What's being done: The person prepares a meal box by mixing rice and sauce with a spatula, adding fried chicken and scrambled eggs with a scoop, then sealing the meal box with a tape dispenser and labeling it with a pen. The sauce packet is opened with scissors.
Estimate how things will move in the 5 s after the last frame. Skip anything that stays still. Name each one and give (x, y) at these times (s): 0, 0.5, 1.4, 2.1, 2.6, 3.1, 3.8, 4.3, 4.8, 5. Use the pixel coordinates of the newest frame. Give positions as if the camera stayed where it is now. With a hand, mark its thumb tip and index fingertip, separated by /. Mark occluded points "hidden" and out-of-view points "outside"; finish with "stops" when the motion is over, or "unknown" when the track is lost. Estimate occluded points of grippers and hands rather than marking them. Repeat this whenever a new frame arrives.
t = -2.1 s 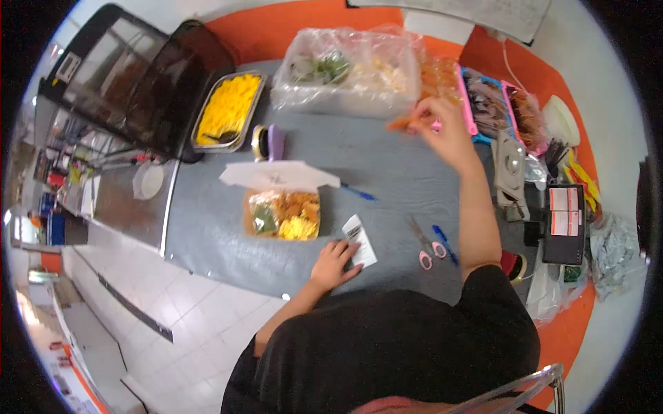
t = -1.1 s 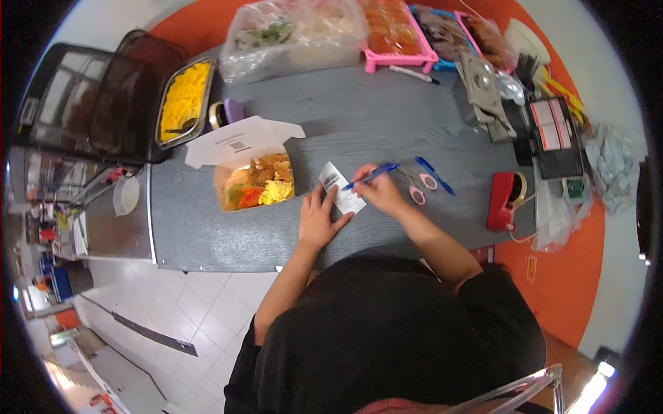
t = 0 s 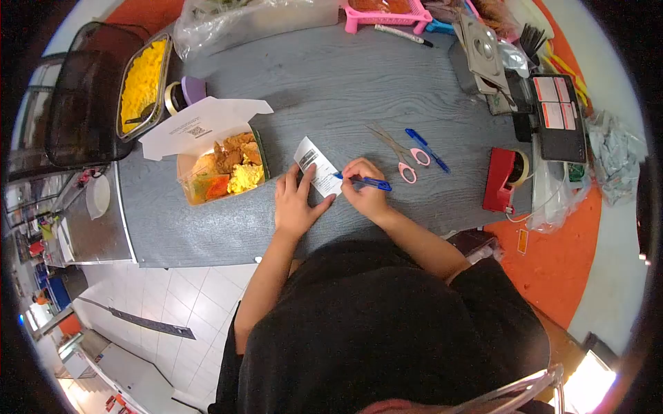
blue ballpoint pen: (364, 181) (359, 187) (352, 199) (361, 192) (356, 199) (363, 191) (335, 167) stops
white and yellow cardboard meal box: (221, 166) (221, 166) (221, 166) (221, 166) (221, 166) (221, 166) (222, 167) (239, 181) (245, 193) (245, 191)
left hand: (329, 198)/(313, 167) (330, 197)/(312, 167) (327, 198)/(312, 166) (330, 197)/(313, 166) (329, 198)/(313, 166) (332, 197)/(314, 166) (158, 165)/(136, 146) (196, 206)/(201, 199) (246, 247)/(197, 211) (240, 229)/(210, 206)
right hand: (344, 179)/(348, 175) (340, 184)/(346, 181) (335, 200)/(339, 195) (343, 188)/(348, 185) (337, 200)/(343, 196) (345, 190)/(350, 189) (245, 139)/(231, 121) (256, 163)/(249, 143) (275, 219)/(251, 163) (277, 213)/(239, 177)

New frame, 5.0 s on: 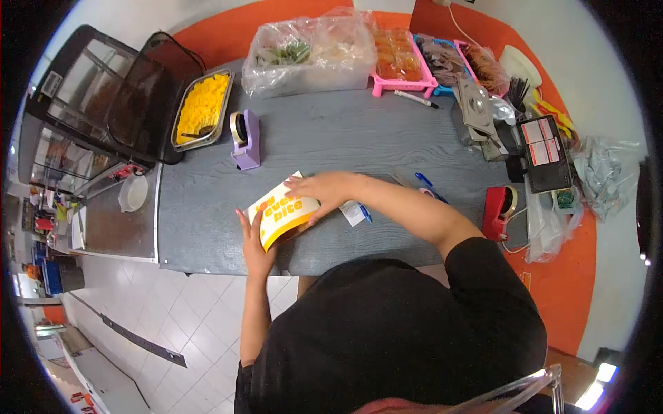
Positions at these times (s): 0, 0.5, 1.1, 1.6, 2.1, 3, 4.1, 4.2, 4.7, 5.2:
white and yellow cardboard meal box: (283, 212) (280, 211) (294, 203) (290, 201) (288, 200) (291, 204) (281, 204) (305, 203) stops
red tape dispenser: (499, 212) (499, 212) (499, 212) (499, 212) (499, 212) (499, 212) (485, 187) stops
left hand: (277, 237)/(258, 210) (284, 244)/(265, 213) (301, 230)/(286, 196) (311, 215)/(289, 192) (310, 215)/(286, 192) (311, 215)/(287, 192) (297, 211)/(283, 192) (334, 215)/(325, 192) (354, 208)/(344, 200) (354, 212)/(359, 192)
right hand: (313, 224)/(287, 192) (311, 214)/(285, 208) (331, 206)/(324, 177) (519, 135)/(527, 139) (523, 160)/(530, 161) (524, 176)/(527, 173) (490, 197)/(492, 198) (481, 202)/(482, 203) (484, 218)/(483, 218) (488, 217)/(503, 209)

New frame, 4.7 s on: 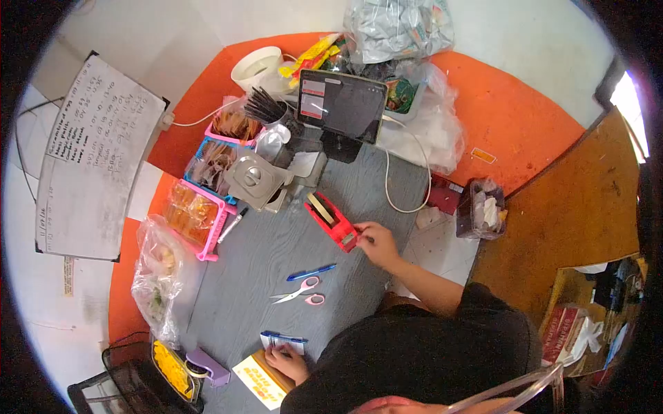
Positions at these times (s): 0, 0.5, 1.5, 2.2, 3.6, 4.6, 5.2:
white and yellow cardboard meal box: (263, 380) (263, 380) (274, 376) (281, 367) (271, 378) stops
white printed order slip: (282, 345) (286, 342) (265, 374) (277, 369) stops
left hand: (287, 345)/(277, 347) (291, 346)/(276, 336) (261, 380)/(249, 377) (285, 372)/(272, 362) (290, 371)/(271, 370) stops
right hand: (359, 239)/(359, 239) (354, 245)/(357, 219) (349, 269)/(356, 249) (352, 275)/(356, 250) (274, 362)/(248, 355) (274, 358)/(244, 349) (263, 359)/(244, 356)

